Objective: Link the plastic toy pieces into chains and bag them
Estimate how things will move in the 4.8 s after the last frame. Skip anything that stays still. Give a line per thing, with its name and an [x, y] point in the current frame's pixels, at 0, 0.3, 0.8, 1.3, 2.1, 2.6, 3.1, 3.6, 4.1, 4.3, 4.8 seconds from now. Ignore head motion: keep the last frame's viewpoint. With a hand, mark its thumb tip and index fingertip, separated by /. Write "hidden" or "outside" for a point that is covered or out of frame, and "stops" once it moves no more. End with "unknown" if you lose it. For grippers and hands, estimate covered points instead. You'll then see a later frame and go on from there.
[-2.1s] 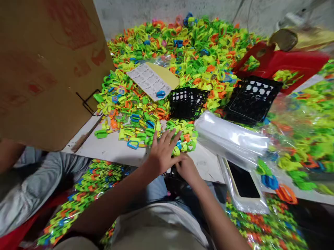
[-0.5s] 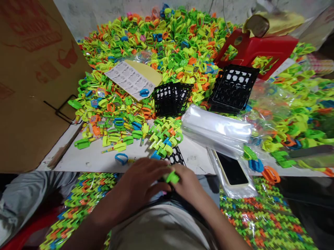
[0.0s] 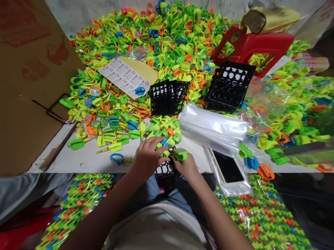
green toy watch with candy stick: [180, 155] [174, 155] [168, 152] hidden hidden hidden hidden hidden hidden hidden hidden
blue toy watch with candy stick: [117, 159] [117, 159] [117, 159] [117, 159] [121, 161] [145, 191] [188, 154] [187, 154] [177, 152] [176, 147] [174, 146]
left hand: [168, 156]/[167, 149] [175, 161]/[168, 151] [171, 153]/[175, 139] [177, 150]/[174, 138] [120, 164]/[119, 160] [134, 194]/[147, 187] [175, 152]/[179, 142] [172, 153]/[174, 147] [179, 157]/[177, 140] [180, 151]/[180, 135] [146, 139]/[143, 124]
right hand: [173, 156]/[169, 156] [172, 159]/[168, 160] [172, 158]/[168, 158] [172, 155]/[169, 156] [164, 176]/[159, 176] [154, 184]/[149, 182] [177, 155]/[176, 152] [177, 155]/[176, 155] [176, 158]/[171, 157] [174, 155]/[172, 157] [188, 145]/[188, 135]

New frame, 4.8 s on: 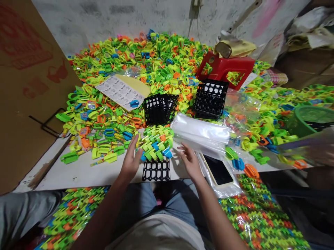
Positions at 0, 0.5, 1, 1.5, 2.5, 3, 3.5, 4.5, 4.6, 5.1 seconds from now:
blue toy watch with candy stick: [168, 153] [169, 155] [170, 154] [170, 155] [172, 158] [170, 156] [170, 156] [169, 155] [169, 155] [173, 157]
left hand: [141, 147]/[138, 134] [146, 145]/[147, 135] [137, 148]/[141, 138] [145, 150]/[147, 141] [170, 149]/[173, 142] [166, 146]/[168, 137] [167, 145]/[168, 139] [140, 166]/[132, 153] [142, 170]/[137, 160] [148, 164]/[148, 167]
right hand: [180, 151]/[179, 142] [165, 140]/[167, 128] [181, 146]/[179, 137] [169, 154]/[168, 156] [170, 156]/[168, 157] [166, 154]/[167, 156] [167, 155]/[169, 156] [175, 158]/[172, 154] [170, 162]/[168, 155] [171, 162]/[170, 165]

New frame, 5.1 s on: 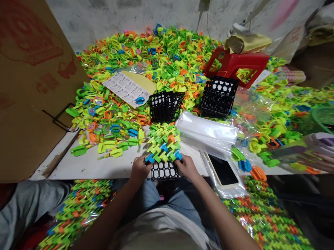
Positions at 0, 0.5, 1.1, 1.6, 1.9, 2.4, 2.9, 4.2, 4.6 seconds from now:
bunch of green, yellow and blue toy watches: [116, 140] [116, 140] [116, 140] [116, 140] [116, 140] [116, 140] [116, 140] [118, 141] [124, 136]
left hand: [153, 161]/[152, 164] [143, 165]/[143, 158] [149, 162]/[151, 159] [149, 162]/[151, 159] [148, 162]/[151, 158] [150, 161]/[152, 164] [144, 138]/[146, 130] [125, 155]/[116, 134] [128, 149]/[127, 132]
right hand: [175, 160]/[174, 163] [174, 161]/[174, 158] [177, 161]/[176, 162] [177, 161]/[176, 161] [177, 161]/[174, 159] [176, 160]/[171, 159] [182, 134]/[178, 126] [151, 199]/[146, 202] [144, 200]/[141, 205]

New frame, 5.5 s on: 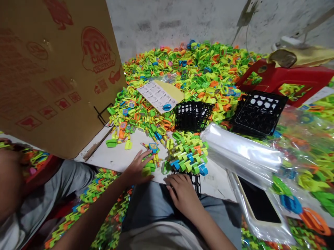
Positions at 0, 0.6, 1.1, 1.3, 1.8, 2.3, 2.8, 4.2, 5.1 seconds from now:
yellow toy watch with candy stick: hidden [138, 168] [134, 164] [128, 159] [142, 170] [157, 175] [159, 167] [174, 171] hidden
yellow toy watch with candy stick: hidden hidden [144, 163] [144, 163] [139, 173] [149, 172] stops
green toy watch with candy stick: [150, 167] [153, 161] [153, 161] [155, 166] [160, 179] [197, 188] [194, 187] [192, 183] [183, 174]
left hand: [152, 175]/[153, 156] [139, 170]/[142, 161] [141, 162]/[138, 159] [136, 156]/[132, 156] [150, 173]/[147, 174] [164, 186]/[162, 180] [172, 178]/[171, 174] [176, 177]/[174, 177] [184, 177]/[182, 155]
right hand: [169, 186]/[164, 181] [155, 185]/[150, 176] [157, 184]/[151, 177] [156, 185]/[150, 178] [154, 187]/[154, 172] [184, 184]/[183, 179] [184, 185]/[181, 179] [184, 181]/[181, 179] [183, 181]/[178, 180]

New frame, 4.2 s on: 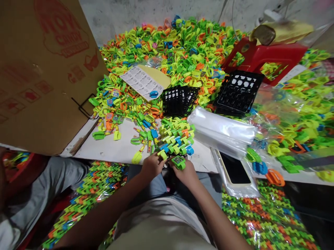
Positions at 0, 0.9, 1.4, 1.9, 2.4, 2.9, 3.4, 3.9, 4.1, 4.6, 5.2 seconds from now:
yellow toy watch with candy stick: [137, 158] [137, 158] [137, 158] [137, 158] [135, 159] [176, 169] [188, 160] [180, 159] [177, 158] [173, 153] hidden
green toy watch with candy stick: [178, 162] [170, 156] [166, 155] hidden hidden hidden hidden hidden hidden hidden hidden
left hand: [165, 159]/[163, 160] [170, 157]/[167, 139] [167, 154]/[170, 139] [174, 153]/[174, 136] [134, 159]/[134, 160] [162, 171]/[165, 156] [173, 156]/[175, 149] [179, 167]/[175, 150] [179, 161]/[175, 149] [177, 153]/[177, 142] [182, 155]/[179, 142]
right hand: [171, 162]/[169, 161] [171, 162]/[167, 162] [168, 161]/[165, 160] [171, 157]/[166, 159] [176, 160]/[173, 159] [172, 169]/[170, 166] [177, 159]/[175, 157] [178, 163]/[173, 160] [176, 162]/[171, 160] [176, 159]/[172, 160] [178, 159]/[172, 159]

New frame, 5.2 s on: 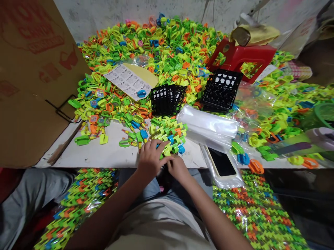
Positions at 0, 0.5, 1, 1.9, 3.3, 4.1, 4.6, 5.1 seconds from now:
green toy watch with candy stick: [124, 144] [125, 143] [113, 159] [187, 163] [171, 158] [167, 154] hidden hidden
left hand: [171, 155]/[169, 142] [127, 146]/[126, 136] [119, 158]/[119, 154] [170, 156]/[171, 150] [173, 158]/[177, 144] [169, 154]/[176, 143] [176, 151]/[175, 141] [181, 155]/[176, 135]
right hand: [169, 159]/[163, 160] [171, 158]/[170, 155] [167, 172]/[164, 171] [178, 161]/[175, 158] [174, 161]/[169, 160] stops

